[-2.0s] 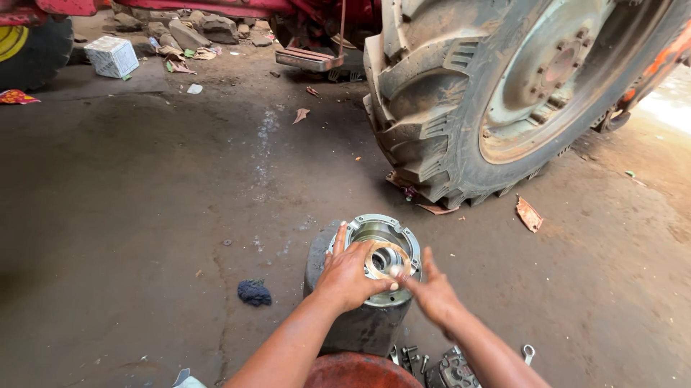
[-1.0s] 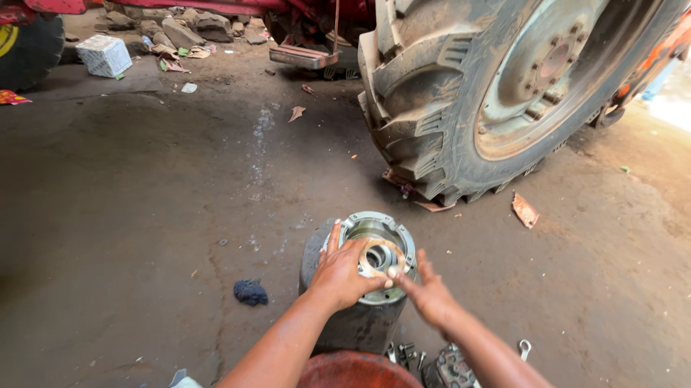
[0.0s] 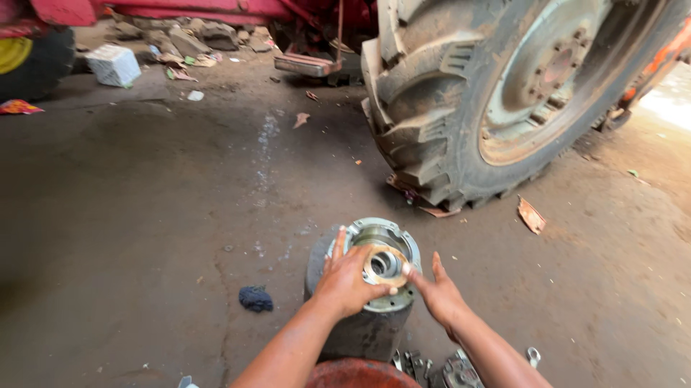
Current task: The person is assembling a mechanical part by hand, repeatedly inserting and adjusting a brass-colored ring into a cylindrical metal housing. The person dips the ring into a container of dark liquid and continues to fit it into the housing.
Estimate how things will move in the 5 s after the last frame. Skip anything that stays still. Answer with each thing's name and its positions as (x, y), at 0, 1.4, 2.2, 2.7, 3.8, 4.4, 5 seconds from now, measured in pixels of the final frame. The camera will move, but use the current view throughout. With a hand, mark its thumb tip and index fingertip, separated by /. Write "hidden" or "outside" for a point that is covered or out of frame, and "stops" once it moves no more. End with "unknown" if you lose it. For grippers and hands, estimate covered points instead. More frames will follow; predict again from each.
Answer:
brass-colored ring: (385, 267) (401, 262) (404, 260) (410, 281) (423, 288) (413, 292) (395, 256)
small gray-green abrasive scrap: hidden (426, 270) (426, 255) (420, 266) hidden hidden hidden
left hand: (392, 295)/(376, 248) (402, 294)/(384, 233) (404, 252)/(417, 246) (386, 249)/(427, 254) (405, 255)/(438, 266) (394, 251)/(425, 258) (375, 221)/(409, 223)
right hand: (405, 272)/(440, 254) (434, 265)/(432, 273) (443, 256)/(435, 260) (429, 269)/(429, 247) (440, 262)/(434, 247) (425, 279)/(417, 262) (392, 291)/(403, 239)

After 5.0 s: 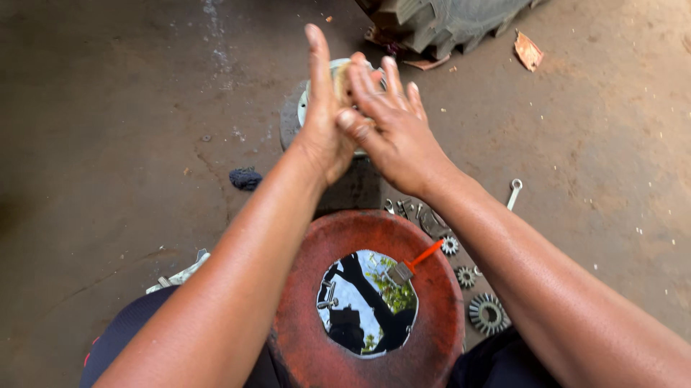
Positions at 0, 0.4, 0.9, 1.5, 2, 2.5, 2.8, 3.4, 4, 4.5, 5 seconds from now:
brass-colored ring: (345, 92) (351, 119) (369, 121) (366, 125) (374, 123) (367, 130) (363, 129) (351, 110) (346, 113) (348, 115) (356, 110)
small gray-green abrasive scrap: hidden hidden hidden (365, 96) (377, 100) (362, 118) (356, 121) (374, 111) (350, 144) (359, 127) (374, 106)
left hand: (307, 40)/(365, 59) (332, 76)/(364, 64) (353, 88)/(379, 90) (331, 71)/(384, 95) (342, 81)/(390, 97) (338, 84)/(392, 103) (337, 86)/(388, 107) (346, 69)/(368, 66) (322, 74)/(350, 70) (331, 73)/(360, 68) (327, 66)/(360, 62)
right hand: (342, 127)/(354, 71) (327, 143)/(357, 78) (373, 108)/(367, 108) (367, 99)/(373, 92) (378, 102)/(398, 78) (373, 106)/(375, 103) (372, 113)/(374, 111) (383, 110)/(382, 111) (363, 129)/(360, 143) (370, 117)/(366, 130) (381, 102)/(370, 124)

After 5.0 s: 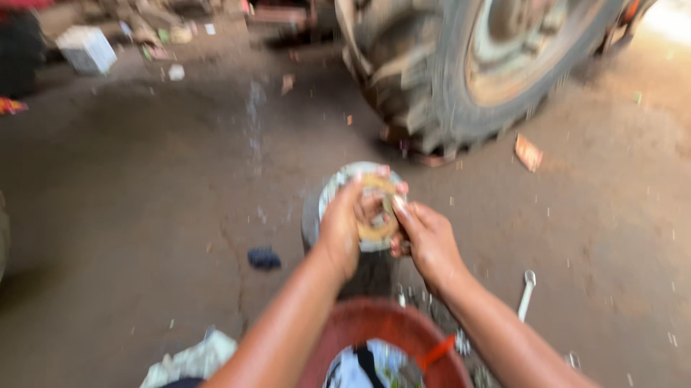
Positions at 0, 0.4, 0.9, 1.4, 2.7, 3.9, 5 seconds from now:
brass-colored ring: (375, 208) (374, 198) (368, 191) (369, 187) (370, 195) hidden (395, 352)
small gray-green abrasive scrap: (391, 205) (390, 196) (380, 194) (386, 187) (383, 193) (428, 215) (422, 237)
left hand: (352, 174)/(379, 169) (355, 163)/(386, 160) (352, 160)/(377, 157) (346, 159)/(372, 154) (350, 169)/(375, 159) (412, 258)/(405, 264) (390, 348)/(385, 349)
right hand: (397, 202)/(386, 219) (396, 189)/(387, 199) (390, 193)/(381, 207) (391, 200)/(385, 225) (387, 209)/(383, 227) (432, 205)/(435, 221) (427, 230)/(436, 247)

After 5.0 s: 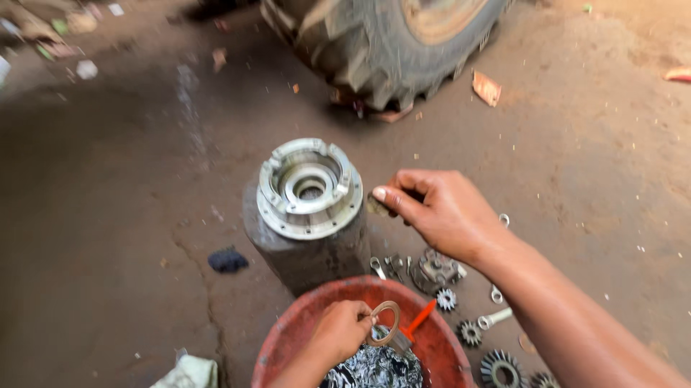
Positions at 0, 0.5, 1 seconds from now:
brass-colored ring: (382, 323) (368, 315) hidden
small gray-green abrasive scrap: (378, 205) (397, 206) (426, 180)
left hand: (375, 321)/(372, 322) (364, 307)/(353, 296) (315, 269)/(307, 265)
right hand: (381, 197)/(398, 213) (399, 193)/(415, 208) (432, 170)/(444, 190)

